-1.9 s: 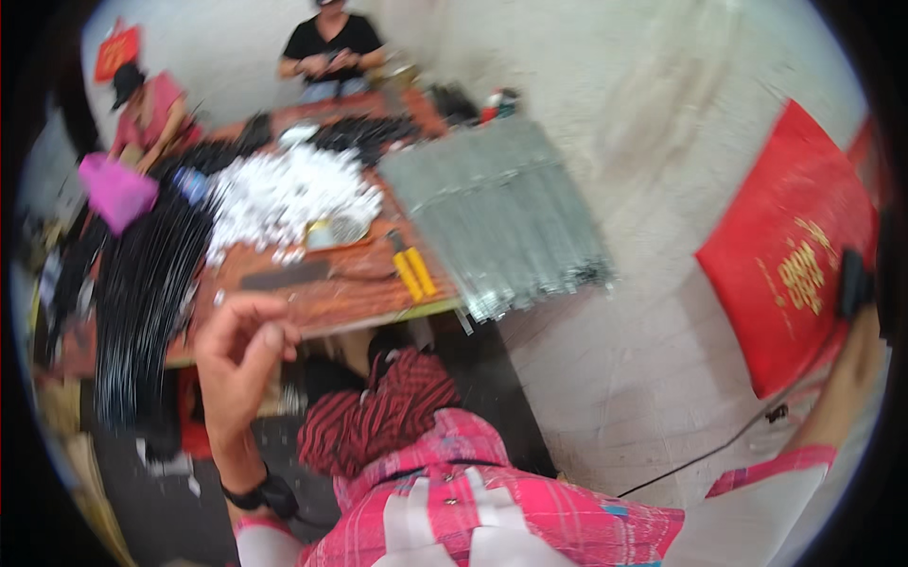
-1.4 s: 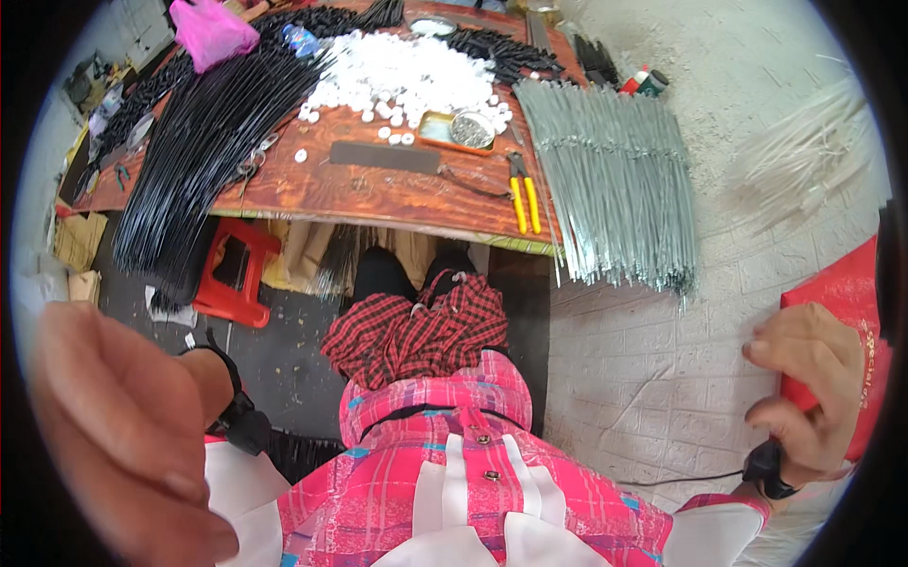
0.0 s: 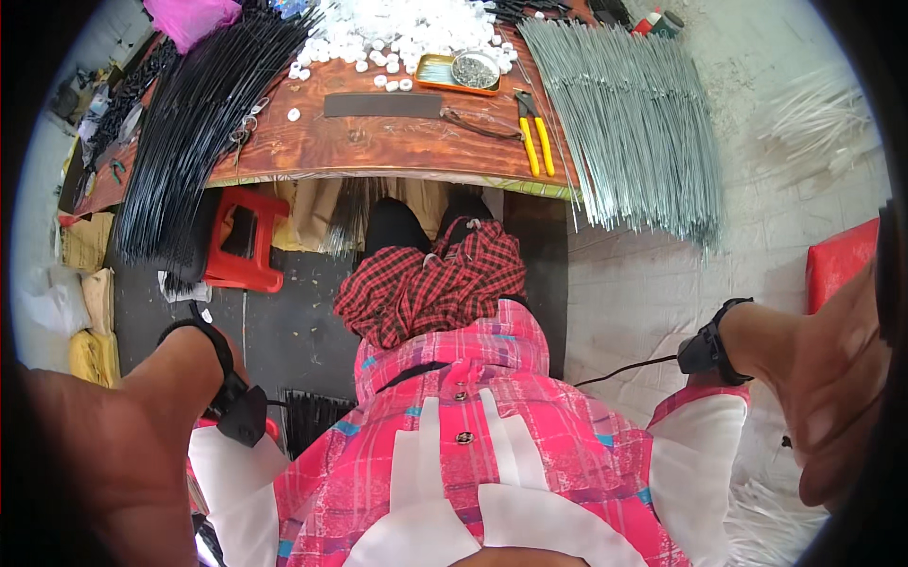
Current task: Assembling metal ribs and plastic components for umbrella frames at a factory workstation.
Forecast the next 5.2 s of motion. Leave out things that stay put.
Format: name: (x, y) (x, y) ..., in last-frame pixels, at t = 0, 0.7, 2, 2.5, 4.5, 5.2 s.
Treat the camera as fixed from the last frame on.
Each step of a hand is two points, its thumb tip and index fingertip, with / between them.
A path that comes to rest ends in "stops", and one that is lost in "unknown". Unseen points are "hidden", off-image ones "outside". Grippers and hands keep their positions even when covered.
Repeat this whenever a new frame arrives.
dark-framed eyeglasses: (480, 126) (480, 126) (471, 121) (564, 105) hidden hidden
left hand: (98, 490)/(91, 477) (348, 159)/(351, 121) (395, 150)/(398, 145) (411, 179)/(409, 165) (383, 184)/(390, 168) (387, 188)/(393, 170)
right hand: (776, 266)/(773, 253) (611, 157)/(611, 136) (508, 130)/(508, 125) (586, 120)/(583, 115) unknown

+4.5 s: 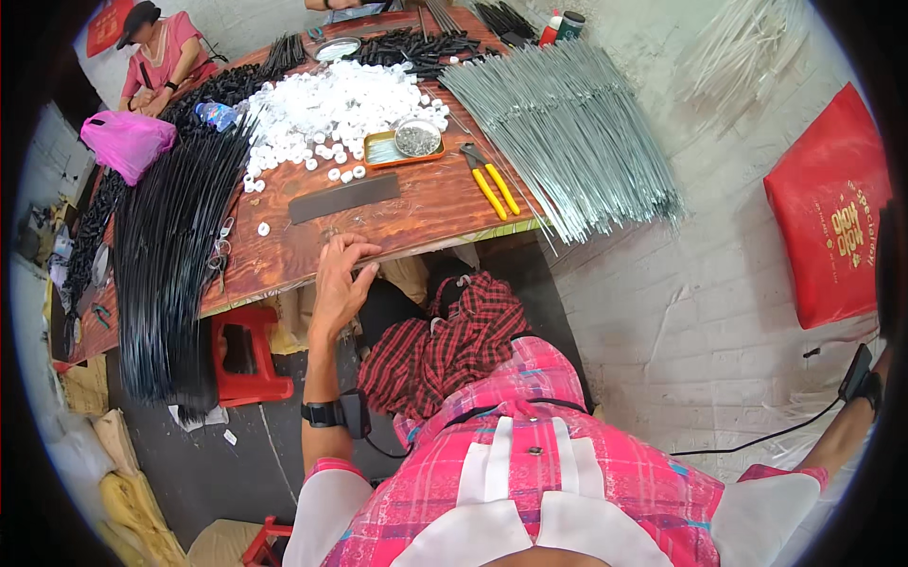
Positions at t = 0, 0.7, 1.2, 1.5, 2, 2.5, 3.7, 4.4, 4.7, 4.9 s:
yellow tin tray with a round dish of rivets: (403, 146) (403, 146) (403, 146) (403, 146) (395, 144) (397, 144) (428, 134) stops
left hand: (371, 269)/(373, 252) (376, 271)/(376, 253) (315, 247)/(313, 233) (315, 219)/(300, 193) (331, 218)/(322, 196) unknown

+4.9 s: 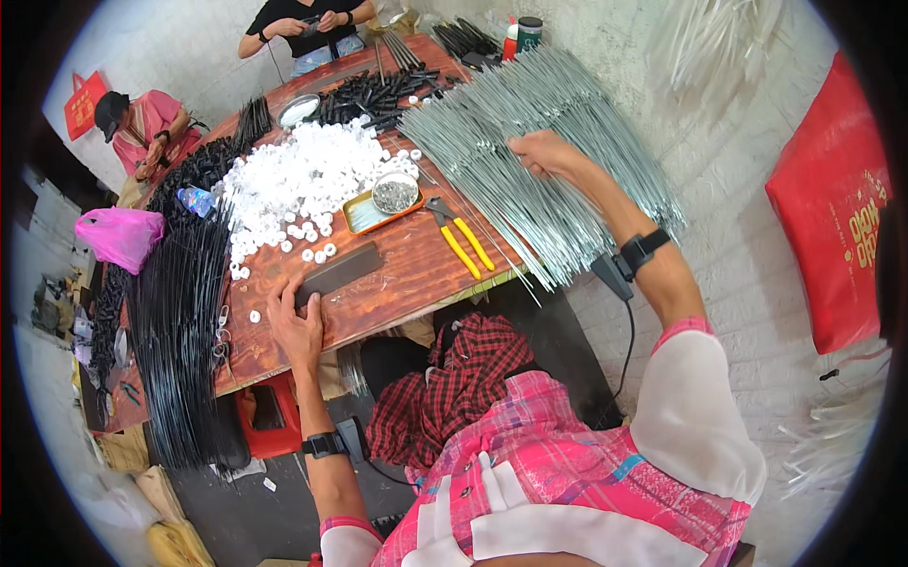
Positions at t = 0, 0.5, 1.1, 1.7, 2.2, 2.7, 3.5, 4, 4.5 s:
bunch of silver umbrella ribs: (528, 153) (522, 152) (522, 108) (353, 198) (274, 240) (271, 208) (250, 276) (246, 281) (252, 286)
left hand: (314, 298)/(299, 277) (312, 297)/(296, 277) (312, 299)/(297, 279) (305, 334)/(295, 314) (331, 303)/(315, 275) (335, 304)/(326, 281) (283, 329)/(283, 332) (253, 305)/(268, 293) (236, 309)/(255, 288)
right hand: (504, 148)/(518, 161) (501, 142)/(511, 153) (519, 85)/(501, 95) (360, 231)/(350, 244) (324, 260)/(318, 270) (303, 230)/(303, 232) (306, 263)/(309, 259) (310, 283)/(310, 277) (310, 282)/(313, 280)

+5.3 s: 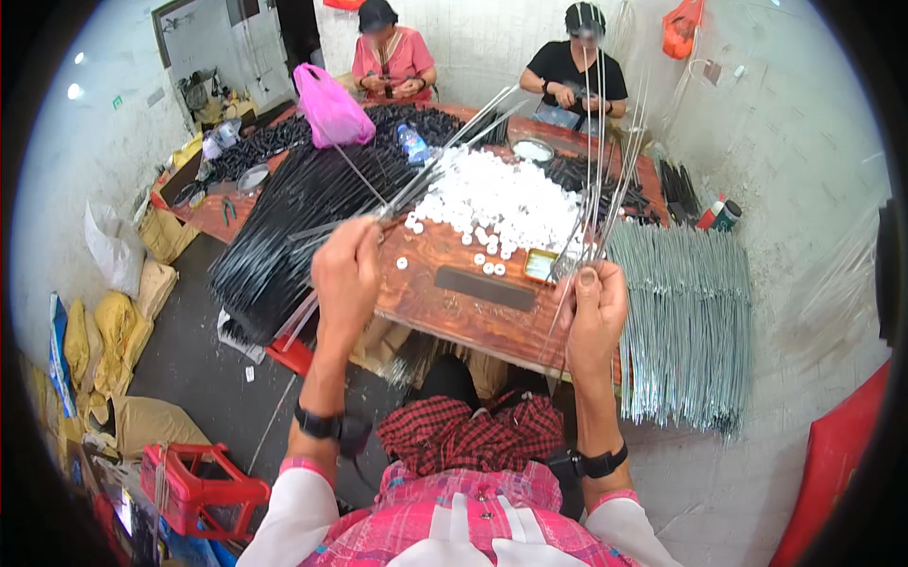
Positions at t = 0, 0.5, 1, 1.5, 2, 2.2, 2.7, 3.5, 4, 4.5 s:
bunch of silver umbrella ribs: (589, 248) (579, 262) (512, 285) (507, 280) (481, 283) (476, 283) (437, 279) (483, 305) (483, 315) (497, 362)
left hand: (372, 230)/(374, 222) (374, 239)/(396, 240) (416, 255)/(430, 256) (424, 264)/(439, 256) (464, 273)/(474, 264) (463, 278)/(472, 266) (433, 266)/(435, 256) (469, 297)/(475, 288) (478, 311)/(480, 302) (501, 364)/(496, 354)
right hand: (589, 267)/(581, 271) (576, 290)/(571, 292) (517, 311)/(519, 308) (509, 300)/(507, 301) (494, 314)/(494, 312) (489, 317)/(491, 315) (634, 297)/(630, 291) (506, 341)/(508, 339) (501, 357)/(502, 355) (502, 405)/(480, 412)

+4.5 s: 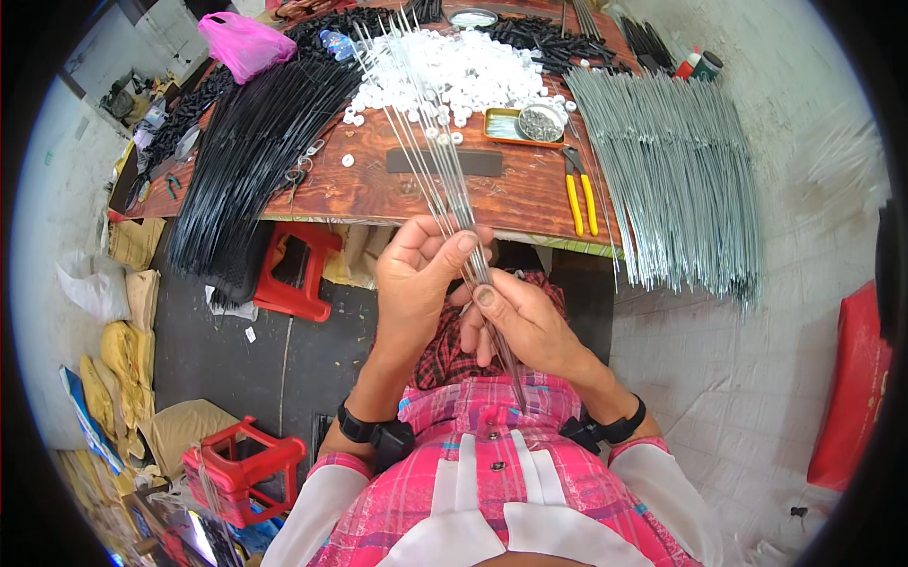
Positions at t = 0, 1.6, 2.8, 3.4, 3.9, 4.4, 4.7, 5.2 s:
bunch of silver umbrella ribs: (464, 234) (457, 265) (446, 247) (428, 251) (432, 259) (447, 248) stops
left hand: (468, 234)/(462, 224) (455, 251)/(459, 244) (448, 241)/(463, 239) (437, 250)/(446, 243) (439, 263)/(451, 256) (456, 251)/(466, 245) (446, 240)/(457, 233) (449, 239)/(460, 232)
right hand: (482, 285)/(460, 300) (469, 289)/(470, 299) (442, 265)/(427, 279) (460, 280)/(466, 290) (474, 168)/(464, 149) (476, 168)/(467, 149) (480, 251)/(478, 246) (455, 276)/(452, 287)

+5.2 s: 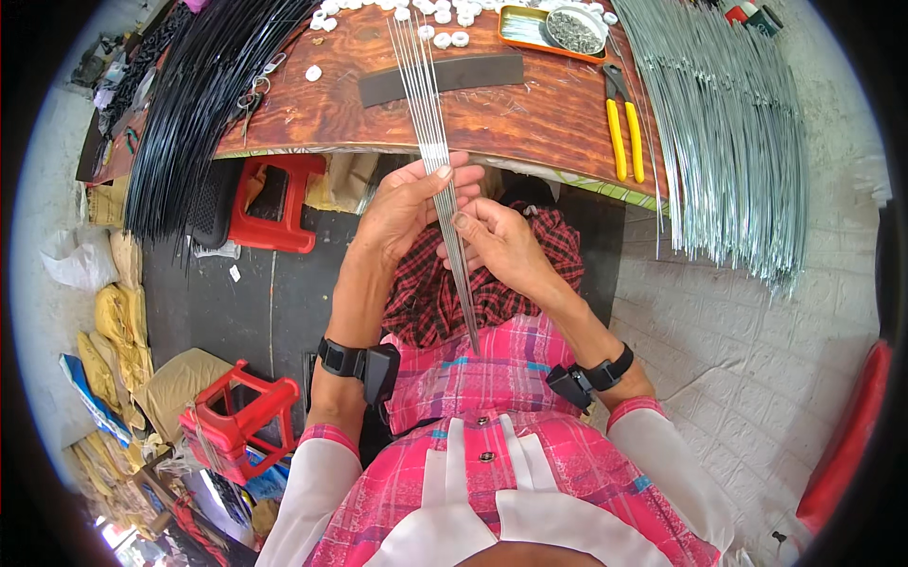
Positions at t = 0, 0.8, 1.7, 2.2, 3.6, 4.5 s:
single silver umbrella rib: hidden hidden hidden hidden (646, 134) (624, 221)
left hand: (448, 169)/(462, 158) (440, 180)/(442, 182) (442, 181)/(442, 182) (443, 183)/(443, 184) (451, 193)/(458, 184) (460, 188)/(467, 179)
right hand: (455, 217)/(451, 229) (462, 220)/(459, 229) (463, 218)/(460, 231) (462, 221)/(462, 235) (648, 123)/(655, 129) (636, 283)/(635, 280)

